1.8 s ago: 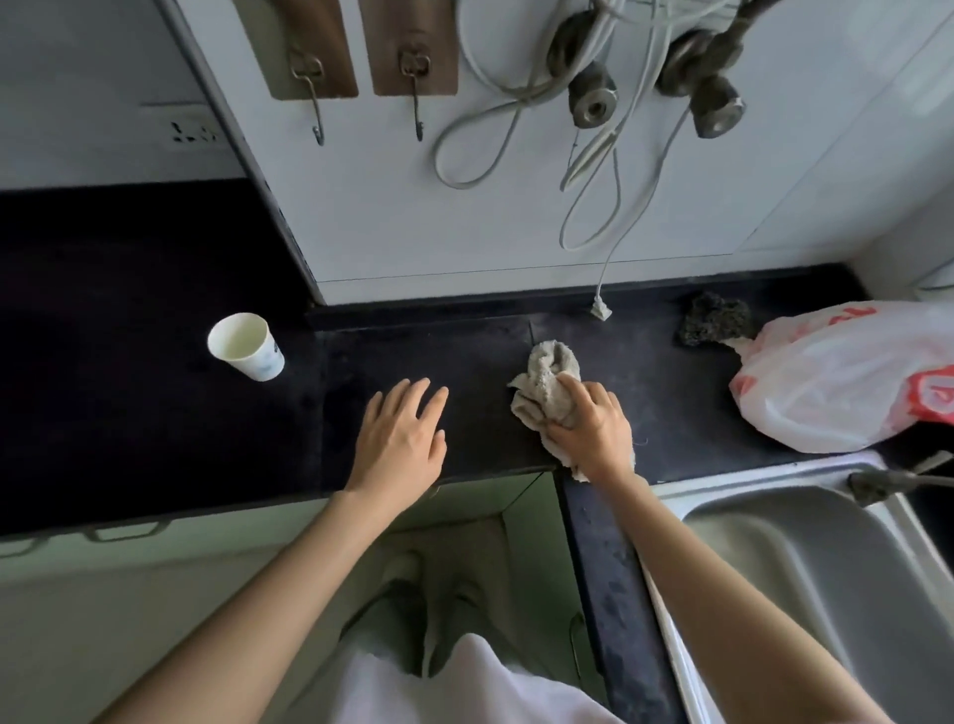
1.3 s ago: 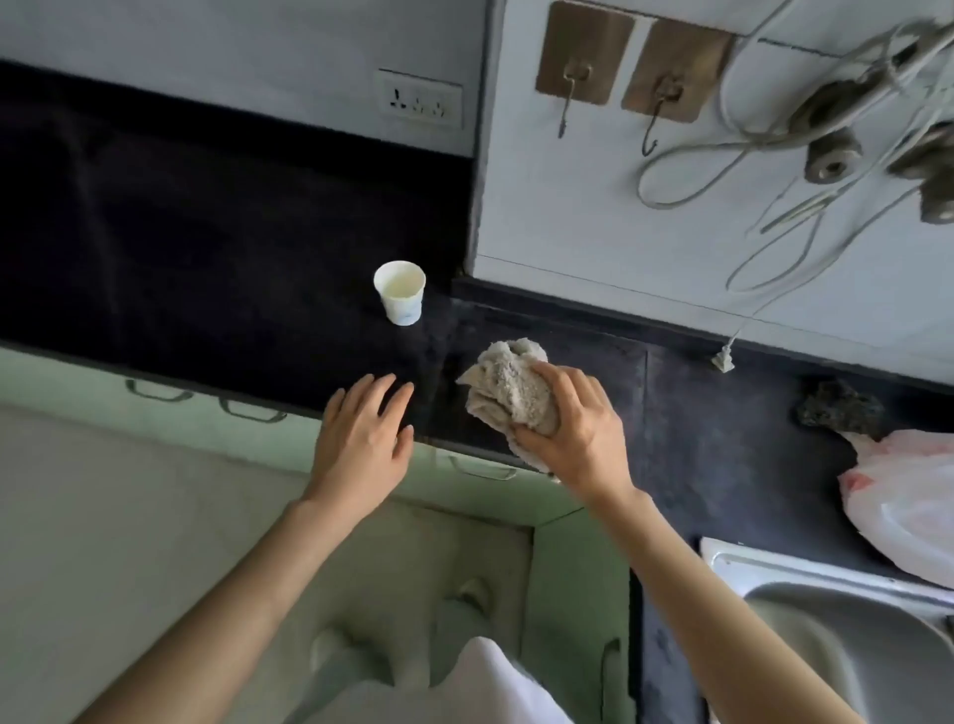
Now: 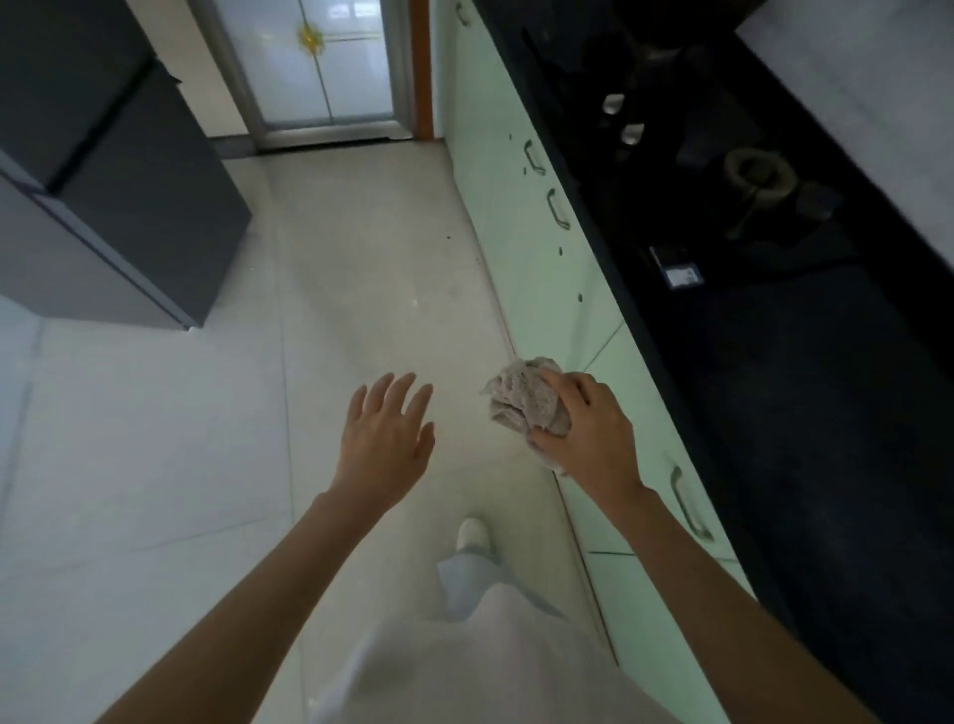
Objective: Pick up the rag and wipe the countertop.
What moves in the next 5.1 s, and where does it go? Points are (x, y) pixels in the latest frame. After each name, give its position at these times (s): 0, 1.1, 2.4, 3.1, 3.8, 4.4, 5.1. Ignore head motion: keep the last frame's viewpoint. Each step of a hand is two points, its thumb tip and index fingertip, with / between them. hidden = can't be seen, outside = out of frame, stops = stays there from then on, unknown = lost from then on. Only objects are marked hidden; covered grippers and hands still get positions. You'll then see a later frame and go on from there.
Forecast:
grey cloth rag: (526, 400) (466, 85) outside outside outside outside outside
left hand: (421, 433)/(417, 394) (387, 105)/(381, 85) outside outside outside outside outside
right hand: (531, 434)/(545, 376) (468, 95)/(481, 60) outside outside outside outside outside

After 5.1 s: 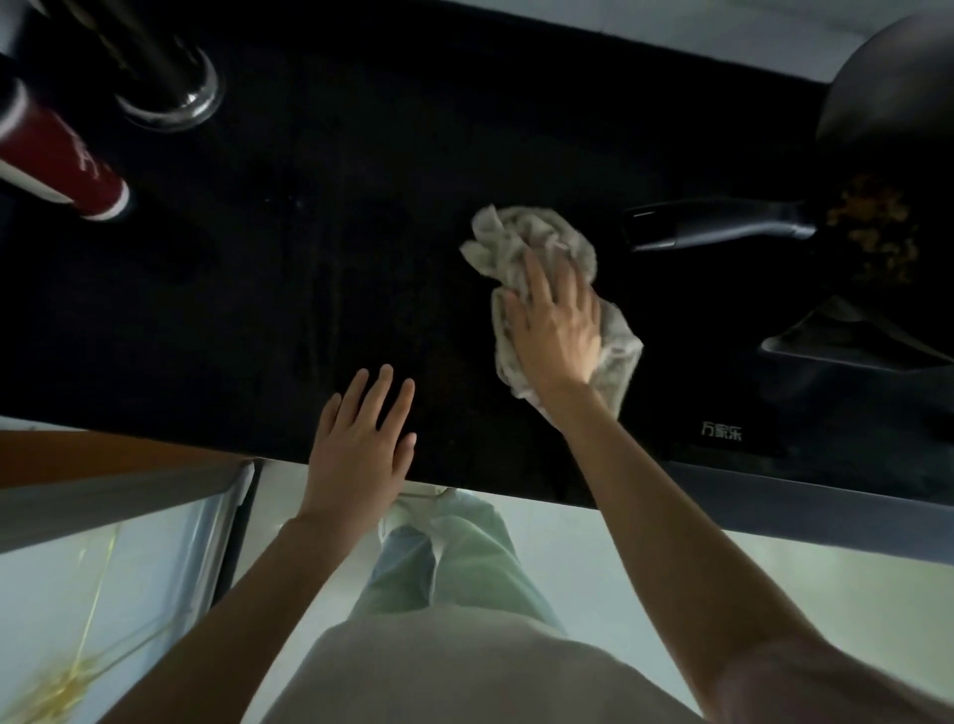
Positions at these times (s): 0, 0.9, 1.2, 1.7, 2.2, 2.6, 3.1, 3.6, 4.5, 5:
grey cloth rag: (552, 302) (602, 354) (589, 414) (606, 382) (610, 331) (585, 320) (571, 317) (587, 273) (534, 213) (561, 207)
left hand: (409, 431)/(401, 386) (405, 436)/(399, 385) (406, 435)/(401, 385) (409, 429)/(402, 385) (409, 432)/(402, 387) (408, 431)/(402, 387) (416, 420)/(405, 381) (440, 306)/(430, 262) stops
right hand: (510, 291)/(532, 257) (568, 344)/(590, 321) (568, 404)/(589, 375) (589, 353)/(614, 321) (587, 300)/(609, 274) (566, 304)/(582, 276) (541, 307)/(552, 275) (576, 263)/(582, 226) (507, 199)/(514, 172) (530, 196)/(548, 173)

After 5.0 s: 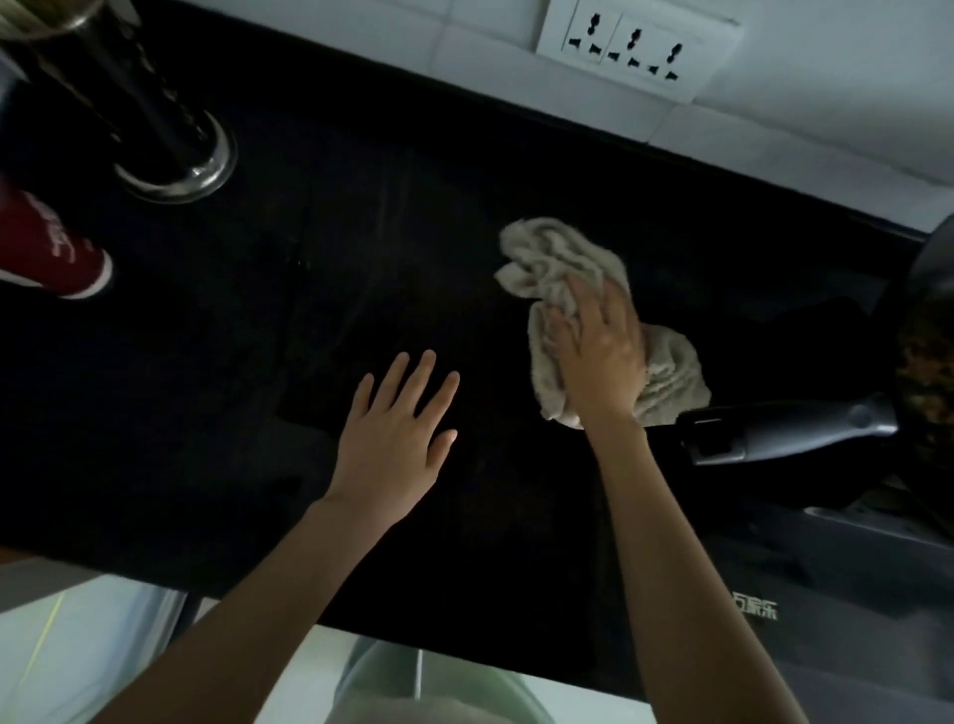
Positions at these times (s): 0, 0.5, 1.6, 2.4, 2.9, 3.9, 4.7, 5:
grey cloth rag: (590, 325) (523, 345) (496, 379) (497, 510) (445, 466) (362, 452) (206, 491) (206, 408)
left hand: (448, 433)/(445, 376) (346, 478)/(329, 429) (280, 520)/(264, 455) (279, 523)/(263, 458) (274, 528)/(261, 461) (35, 536)/(56, 474) (12, 523)/(47, 462) (14, 524)/(48, 462)
right hand: (557, 311)/(579, 285) (484, 330)/(499, 298) (428, 368)/(450, 333) (450, 489)/(476, 451) (387, 433)/(416, 396) (294, 425)/(333, 385) (168, 502)/(206, 462) (117, 396)/(165, 352)

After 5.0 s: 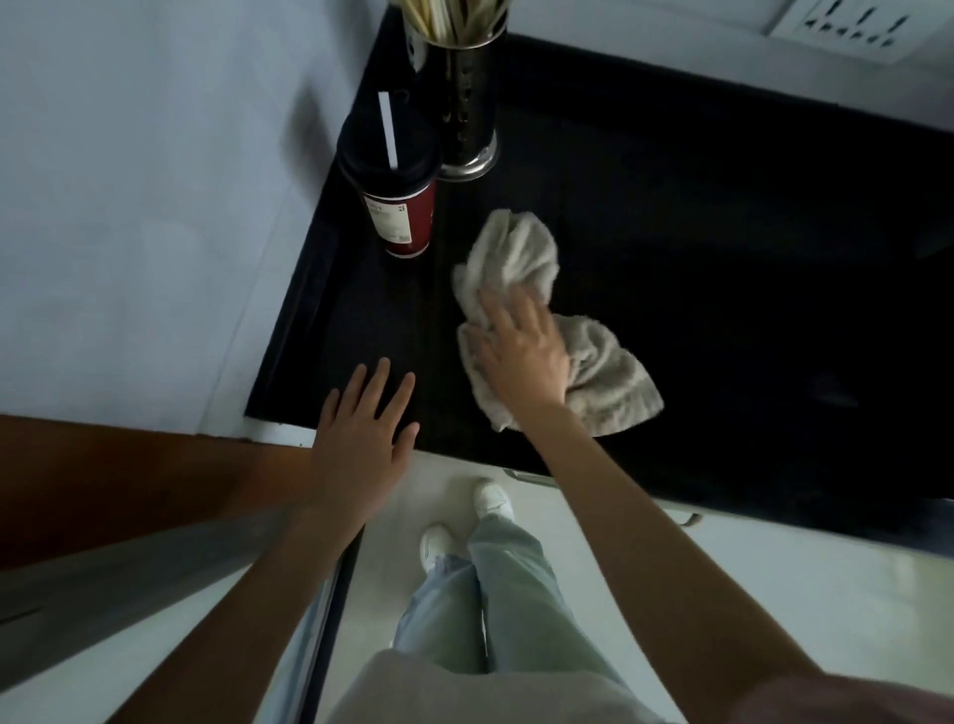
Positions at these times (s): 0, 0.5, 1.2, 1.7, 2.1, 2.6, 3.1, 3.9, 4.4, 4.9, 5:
grey cloth rag: (540, 331) (541, 291) (532, 303) (546, 326) (564, 301) (578, 255) (574, 209) (679, 171) (719, 192) (744, 242) (727, 240)
left hand: (411, 427)/(403, 387) (413, 425)/(406, 384) (411, 426)/(406, 386) (411, 426)/(405, 384) (431, 394)/(420, 357) (506, 324)/(498, 282) stops
right hand: (479, 323)/(494, 293) (481, 287)/(494, 259) (499, 324)/(500, 289) (522, 347)/(526, 316) (526, 322)/(530, 289) (531, 266)/(536, 231) (533, 217)/(543, 190) (636, 144)/(651, 122) (684, 163)/(703, 143) (711, 218)/(726, 199) (678, 230)/(695, 208)

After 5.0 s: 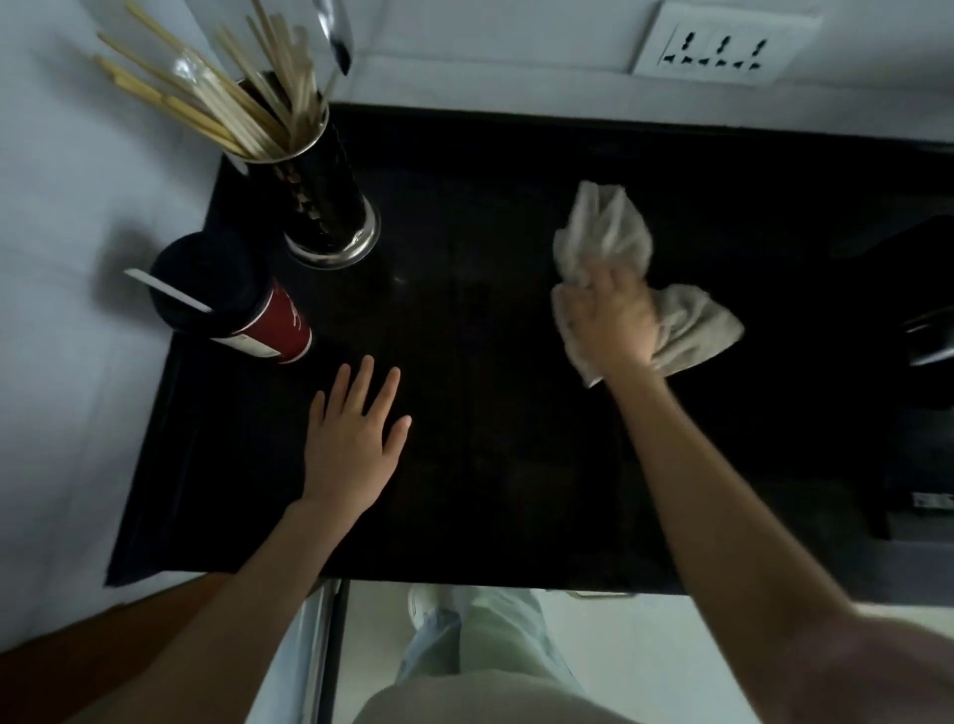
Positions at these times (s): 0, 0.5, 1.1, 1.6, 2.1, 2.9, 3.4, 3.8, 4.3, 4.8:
grey cloth rag: (626, 290) (645, 342) (617, 292) (587, 236) (663, 234) (795, 355) (760, 411) (698, 474) (752, 510) (667, 510)
left hand: (404, 421)/(390, 373) (436, 419)/(427, 368) (504, 392)/(492, 342) (506, 390)/(492, 346) (504, 391)/(493, 343) (505, 393)/(495, 342) (506, 389)/(497, 337) (544, 429)/(537, 371) (498, 524)/(495, 465) (495, 529)/(491, 469)
right hand: (573, 287)/(590, 258) (590, 339)/(604, 312) (561, 305)/(568, 269) (535, 245)/(536, 219) (606, 225)/(614, 207) (773, 325)/(799, 300) (728, 397)/(747, 364) (668, 488)/(681, 450) (727, 524)/(742, 485) (637, 507)/(650, 462)

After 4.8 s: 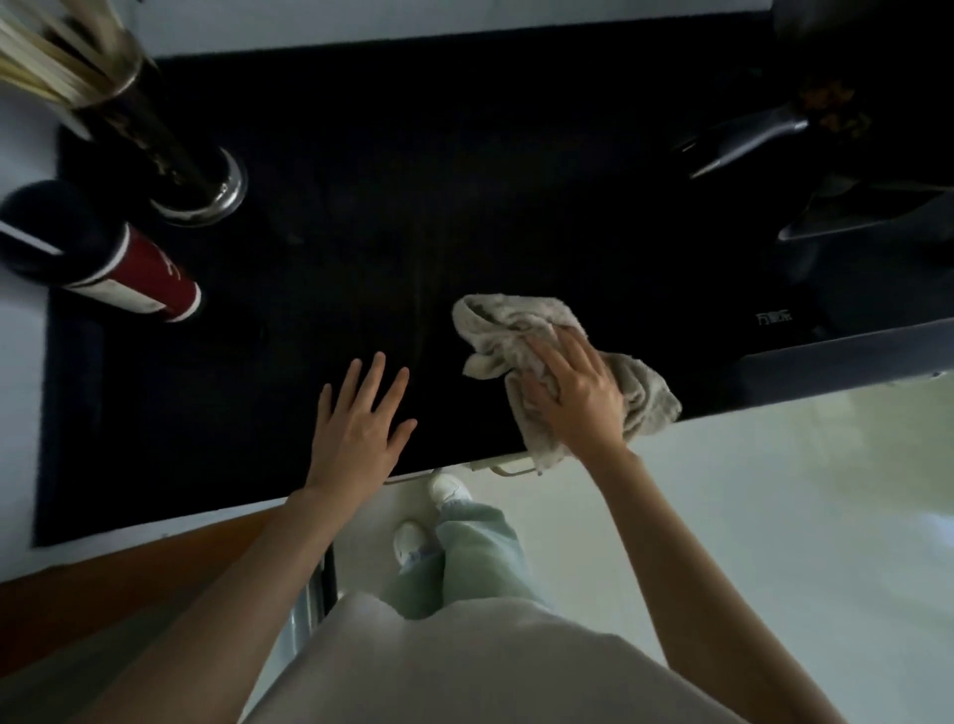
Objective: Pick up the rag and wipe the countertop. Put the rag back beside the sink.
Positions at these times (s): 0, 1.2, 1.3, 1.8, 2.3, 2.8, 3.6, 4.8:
grey cloth rag: (555, 370) (396, 271) (350, 270) (393, 371) (399, 368) (430, 380) (426, 515) outside
left hand: (410, 423)/(398, 375) (257, 468)/(229, 422) (243, 472)/(214, 429) (233, 482)/(207, 437) (231, 478)/(207, 433) (231, 476)/(206, 434) (304, 503)/(288, 442) outside
right hand: (527, 372)/(536, 336) (344, 278)/(347, 244) (292, 292)/(293, 252) (353, 374)/(366, 335) (352, 364)/(378, 328) (389, 380)/(406, 338) (439, 522)/(456, 462) outside

